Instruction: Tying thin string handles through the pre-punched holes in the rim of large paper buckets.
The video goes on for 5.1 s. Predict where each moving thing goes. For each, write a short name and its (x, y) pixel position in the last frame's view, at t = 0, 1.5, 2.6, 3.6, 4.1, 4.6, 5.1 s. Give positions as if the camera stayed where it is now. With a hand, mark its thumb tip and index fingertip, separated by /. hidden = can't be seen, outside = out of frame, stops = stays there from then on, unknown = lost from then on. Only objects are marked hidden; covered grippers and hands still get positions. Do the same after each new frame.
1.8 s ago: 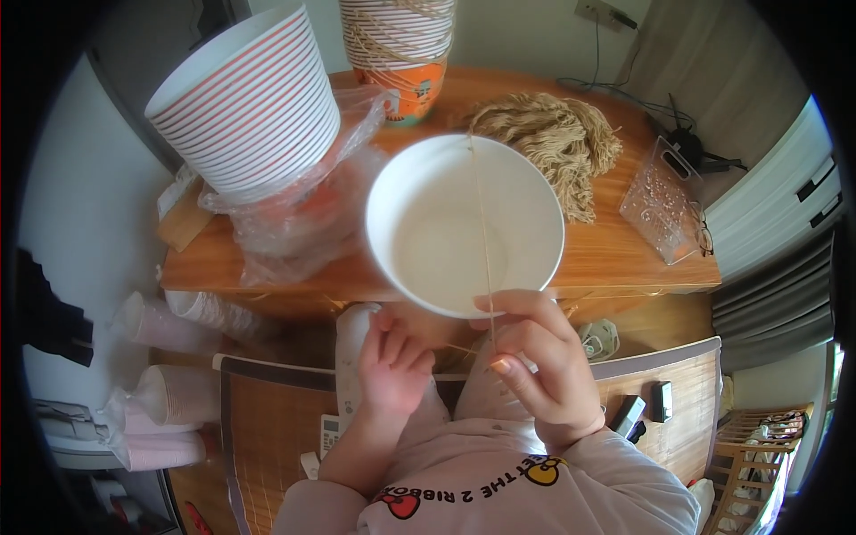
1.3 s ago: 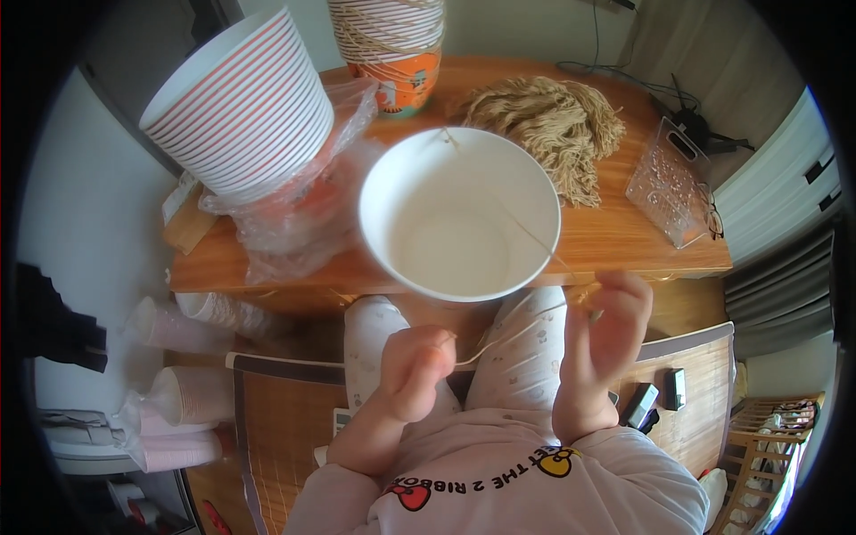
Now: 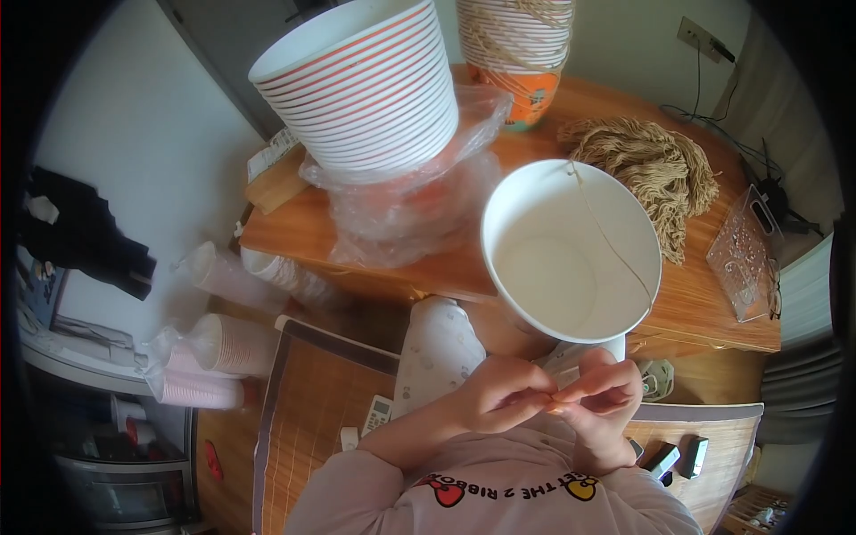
orange paper bucket with white inside: (570, 251) (566, 248) (575, 256) (565, 256) (548, 246) (568, 236) (568, 236)
thin tan string: (643, 288) (634, 275) (636, 270) (635, 278) (636, 278) (641, 275) (627, 263)
brown cardboard box: (276, 174) (276, 174) (251, 116) hidden hidden hidden hidden
left hand: (543, 399)/(548, 397) (556, 332)/(541, 338) (239, 137)/(246, 141) (228, 102)/(224, 105) (475, 411)/(446, 376) (552, 367)/(564, 346) (545, 335)/(549, 325)
right hand: (547, 410)/(585, 389) (575, 349)/(568, 328) (586, 343)/(593, 340) (568, 347)/(586, 329) (571, 343)/(655, 303) (561, 360)/(661, 353) (532, 344)/(565, 325)

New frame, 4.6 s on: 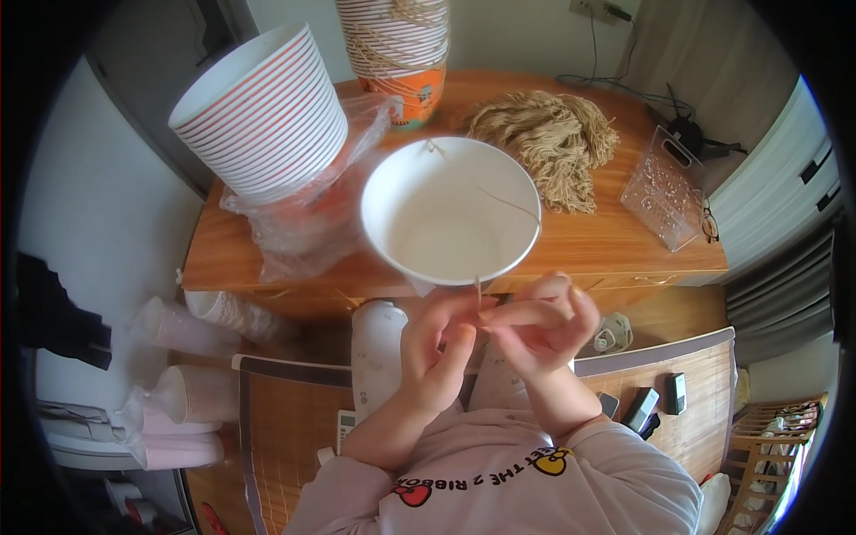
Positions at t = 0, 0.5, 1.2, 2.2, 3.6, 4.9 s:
thin tan string: (536, 222) (527, 218) (524, 201) (552, 235) (562, 233) (552, 236)
left hand: (475, 327)/(483, 306) (463, 301)/(464, 290) (490, 291)/(485, 279) (468, 301)/(462, 286) (469, 295)/(470, 282) (450, 293)/(446, 283)
right hand: (483, 319)/(570, 283) (459, 316)/(480, 288) (504, 311)/(511, 302) (484, 311)/(492, 293) (482, 302)/(489, 286) (474, 297)/(491, 277)

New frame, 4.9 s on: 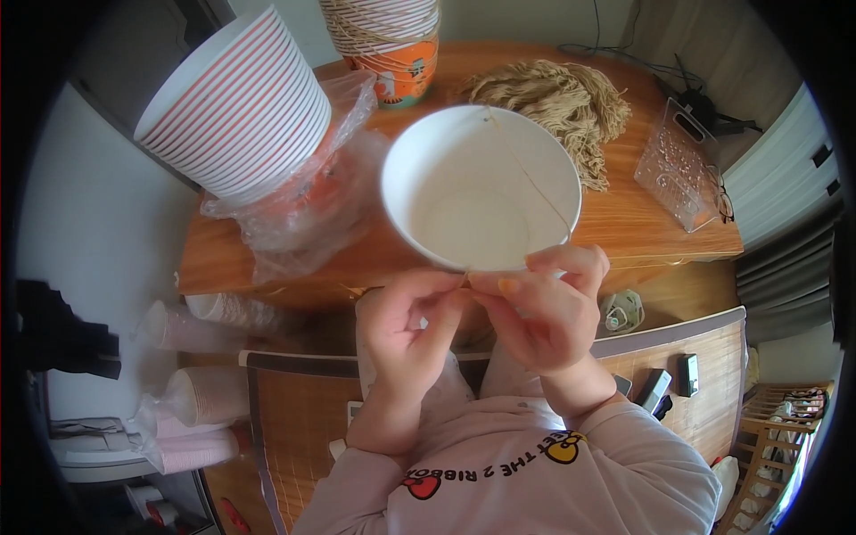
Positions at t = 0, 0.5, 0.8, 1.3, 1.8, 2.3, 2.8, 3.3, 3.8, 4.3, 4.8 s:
left hand: (452, 291)/(447, 280) (455, 294)/(444, 280) (454, 297)/(446, 286) (457, 298)/(444, 287) (455, 302)/(445, 296) (447, 294)/(442, 288) (461, 299)/(454, 295) (458, 299)/(454, 294) (474, 296)/(471, 287) (475, 293)/(470, 287) (478, 300)/(475, 294)
right hand: (478, 297)/(497, 279) (483, 304)/(489, 288) (480, 293)/(493, 285) (476, 296)/(490, 311) (472, 297)/(507, 305) (476, 294)/(514, 304) (478, 295)/(522, 299) (490, 299)/(531, 334) (492, 300)/(544, 308) (493, 298)/(537, 305) (491, 311)/(521, 295)

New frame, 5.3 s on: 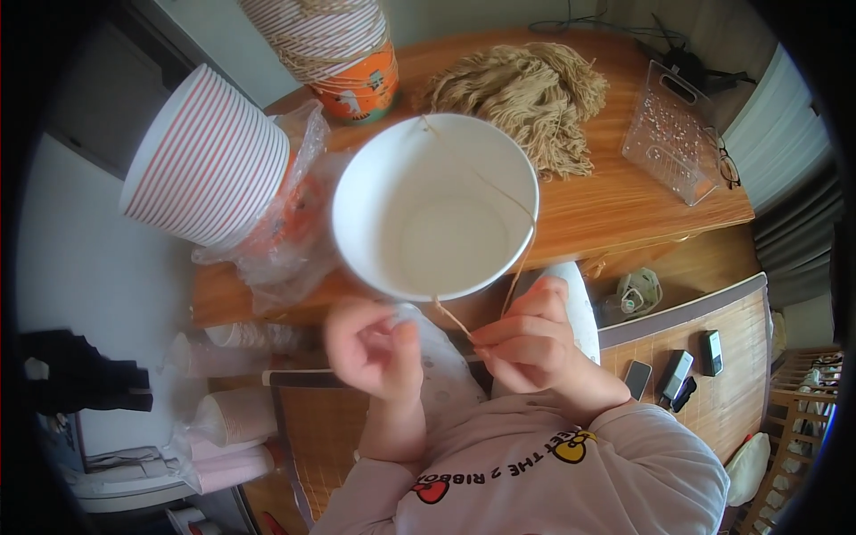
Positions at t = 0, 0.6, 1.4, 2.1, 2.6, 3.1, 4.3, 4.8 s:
orange paper bucket with white inside: (435, 207) (470, 364) hidden hidden outside hidden hidden hidden
thin tan string: (534, 227) (524, 242) hidden hidden hidden hidden hidden hidden
lidded drink cup with straw: hidden hidden hidden hidden hidden (574, 274) hidden (671, 280)
left hand: (415, 324)/(374, 298) (392, 447)/(399, 454) unknown
right hand: (478, 348)/(499, 347) (561, 277)/(523, 228) (447, 272)/(454, 269) (452, 276)/(458, 272) (533, 358)/(526, 354) (613, 306)/(610, 305) (585, 324)/(583, 291) (639, 333)/(667, 272)

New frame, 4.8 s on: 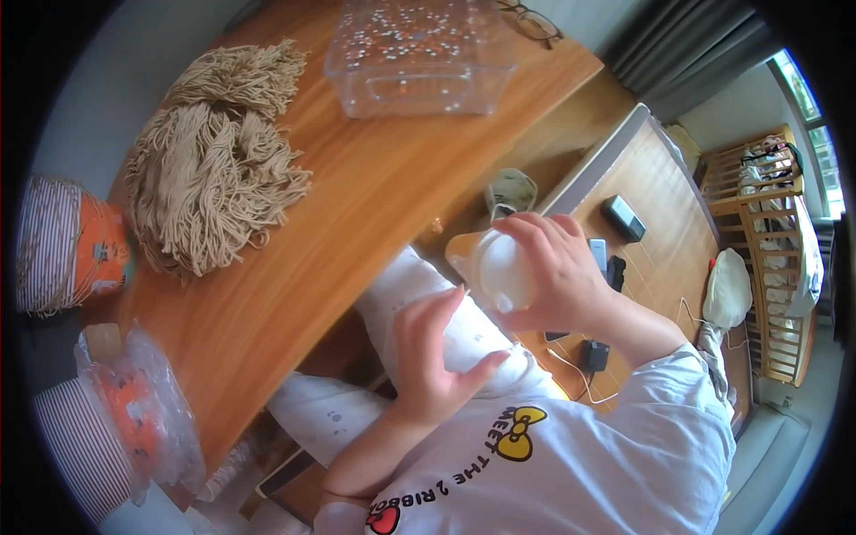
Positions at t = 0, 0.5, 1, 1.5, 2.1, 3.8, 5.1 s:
lidded drink cup with straw: (492, 267) (559, 454) (509, 441) (462, 394) (455, 365) hidden hidden
left hand: (499, 352)/(462, 302) (538, 483)/(520, 488) (546, 531)/outside (538, 523)/(522, 534) (535, 518)/(518, 525) (334, 458)/(321, 452) unknown
right hand: (506, 305)/(498, 224) (530, 440)/(528, 372) (526, 402)/(497, 338) (510, 387)/(467, 323) (510, 386)/(461, 318) (467, 265)/(451, 239) (351, 276)/(341, 267)

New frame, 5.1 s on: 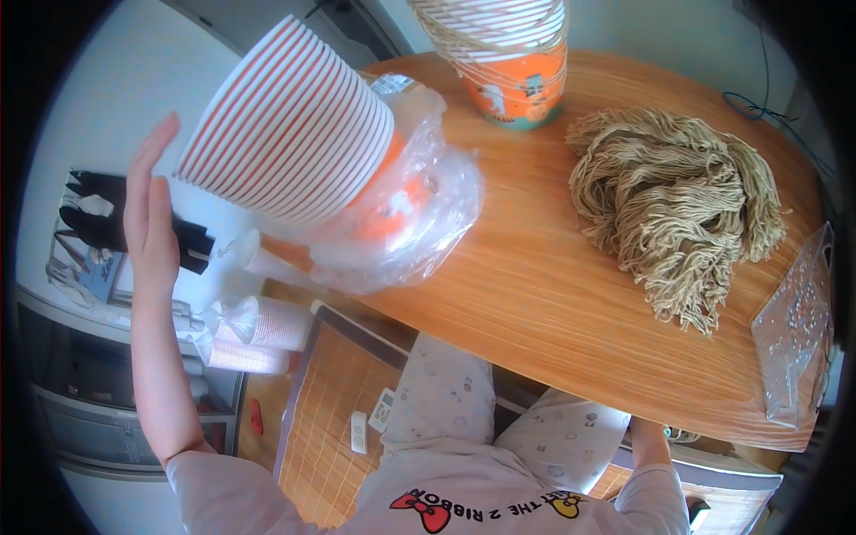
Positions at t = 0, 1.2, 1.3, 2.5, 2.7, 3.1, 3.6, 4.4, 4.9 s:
orange paper bucket with white inside: (247, 104) (251, 96) (258, 92) (143, 30) (286, 116) (531, 294) (544, 275) (536, 275) (536, 275)
left hand: (162, 179)/(175, 130) (193, 153)/(193, 147) (200, 144)/(199, 139) (65, 150)/(63, 134) (144, 287)/(134, 280) (484, 377)/(479, 380) (493, 398)/(497, 374) (453, 415)/(441, 402) (486, 427)/(483, 413)
right hand: (579, 326)/(580, 311) (599, 382)/(597, 379) (612, 393)/(610, 390) (539, 449)/(571, 432) (539, 449)/(560, 442) (539, 454)/(545, 455) (543, 456)/(547, 457) (780, 180)/(780, 181) unknown

